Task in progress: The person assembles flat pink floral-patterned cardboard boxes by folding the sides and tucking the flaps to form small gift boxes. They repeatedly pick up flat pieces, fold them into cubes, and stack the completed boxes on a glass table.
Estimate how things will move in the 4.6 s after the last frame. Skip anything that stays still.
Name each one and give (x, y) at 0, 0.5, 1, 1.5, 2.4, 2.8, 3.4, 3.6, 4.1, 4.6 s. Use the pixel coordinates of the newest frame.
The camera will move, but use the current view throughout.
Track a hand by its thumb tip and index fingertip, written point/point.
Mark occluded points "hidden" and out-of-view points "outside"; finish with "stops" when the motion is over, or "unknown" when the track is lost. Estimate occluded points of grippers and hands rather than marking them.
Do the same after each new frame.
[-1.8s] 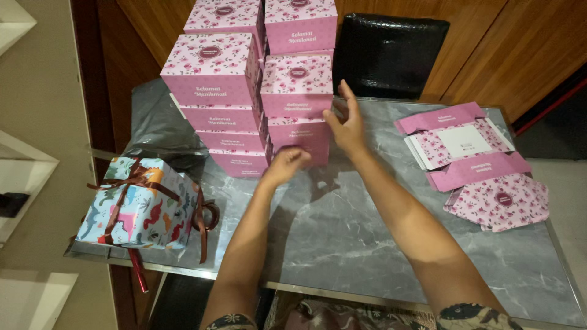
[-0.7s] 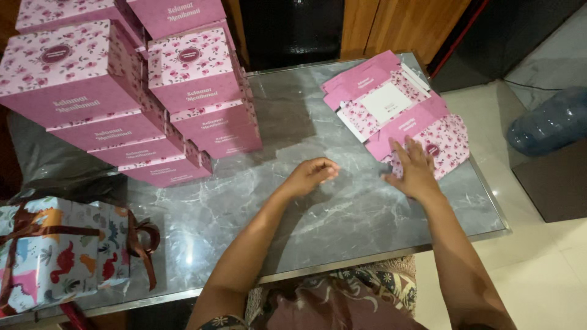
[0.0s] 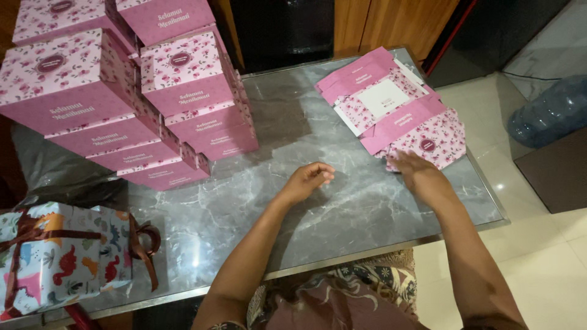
pink floral cardboard box blank: (396, 114) (395, 111) (407, 97) (333, 158) (313, 162) (314, 160) (313, 167) (316, 164) (321, 177) (331, 194)
left hand: (328, 174)/(333, 172) (330, 177)/(335, 173) (330, 181)/(334, 177) (282, 180)/(281, 158) (343, 227)/(326, 185) (336, 221)/(334, 190) (278, 183)/(251, 167) (266, 172)/(257, 157) (329, 215)/(313, 177) (288, 203)/(273, 178)
right hand: (408, 175)/(393, 161) (409, 158)/(408, 148) (458, 134)/(463, 139) (388, 183)/(392, 182) (333, 238)/(325, 211) (339, 221)/(332, 214) (367, 187)/(390, 168) (380, 169)/(388, 155) (334, 211)/(338, 189) (380, 178)/(390, 163)

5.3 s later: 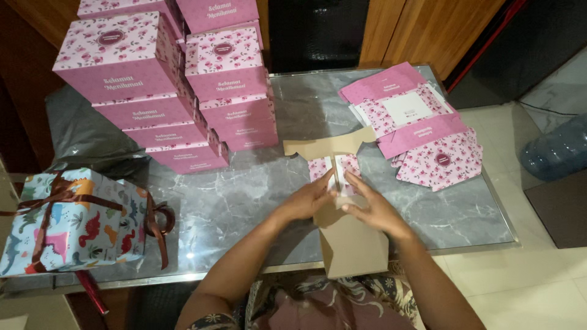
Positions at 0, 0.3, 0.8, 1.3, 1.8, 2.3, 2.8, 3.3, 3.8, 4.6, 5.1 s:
pink floral cardboard box blank: (343, 194) (345, 196) (338, 193) (344, 188) (362, 199) (344, 192) (333, 179) (328, 167) (338, 162) (340, 173) (352, 158)
left hand: (333, 196)/(332, 168) (297, 153)/(300, 145) (311, 143)/(292, 131) (298, 143)/(292, 137) (310, 184)/(316, 180) (282, 189)/(289, 172) (267, 186)/(273, 194) (295, 200)/(278, 180) (329, 210)/(315, 194) (399, 189)/(371, 186) (372, 170)/(377, 172)
right hand: (341, 207)/(346, 172) (384, 157)/(384, 153) (353, 152)/(377, 124) (374, 152)/(367, 126) (343, 165)/(333, 155) (404, 193)/(425, 162) (421, 172)/(441, 142) (351, 224)/(350, 209) (342, 219)/(368, 189) (359, 241)/(364, 202) (385, 204)/(407, 180)

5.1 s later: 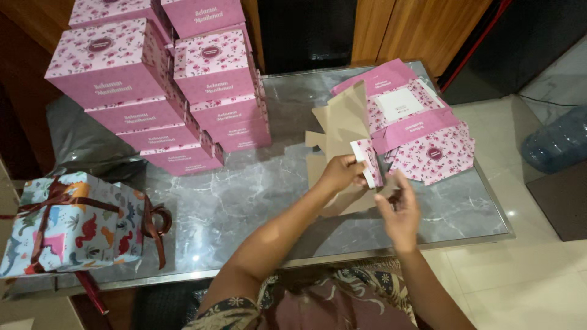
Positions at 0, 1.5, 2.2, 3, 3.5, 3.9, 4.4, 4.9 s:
pink floral cardboard box blank: (345, 152) (330, 153) (327, 155) (336, 171) (336, 170) (336, 171) (337, 173) (331, 173)
left hand: (366, 163)/(370, 165) (355, 159)/(360, 179) (358, 161)/(365, 174) (299, 198)/(327, 189) (334, 180)/(332, 180) (345, 182)/(345, 179) (353, 189)/(351, 186) (356, 192)/(365, 185)
right hand: (378, 195)/(398, 171) (366, 194)/(368, 177) (362, 186)/(365, 166) (338, 234)/(338, 228) (371, 199)/(374, 195) (376, 195)/(380, 190) (377, 189)/(382, 186) (370, 191)/(373, 185)

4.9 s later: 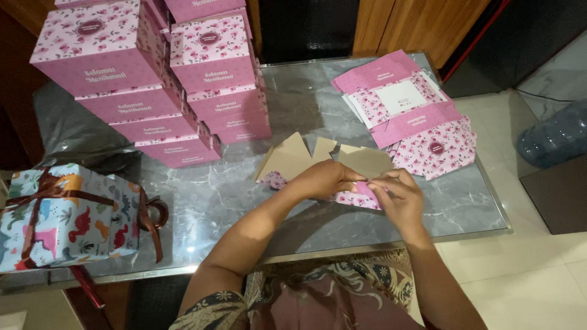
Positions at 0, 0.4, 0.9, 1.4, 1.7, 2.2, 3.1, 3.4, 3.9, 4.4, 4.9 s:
pink floral cardboard box blank: (330, 169) (345, 150) (349, 143) (348, 144) (354, 155) (349, 164) (343, 176) (340, 176) (370, 185) (358, 156) (355, 149)
left hand: (356, 189)/(365, 182) (347, 147)/(351, 147) (335, 138)/(341, 133) (341, 139)/(350, 133) (341, 146)/(347, 148) (353, 170)/(361, 170) (335, 159)/(349, 174) (343, 162)/(356, 174) (316, 181)/(314, 181) (322, 174)/(324, 171) (341, 175)/(346, 165)
right hand: (369, 188)/(372, 182) (379, 179)/(388, 165) (345, 192)/(356, 170) (354, 189)/(362, 164) (371, 179)/(371, 174) (358, 176)/(360, 174) (352, 185)/(358, 185) (355, 186)/(361, 177) (384, 157)/(384, 158) (370, 193)/(369, 192) (365, 176)/(369, 159)

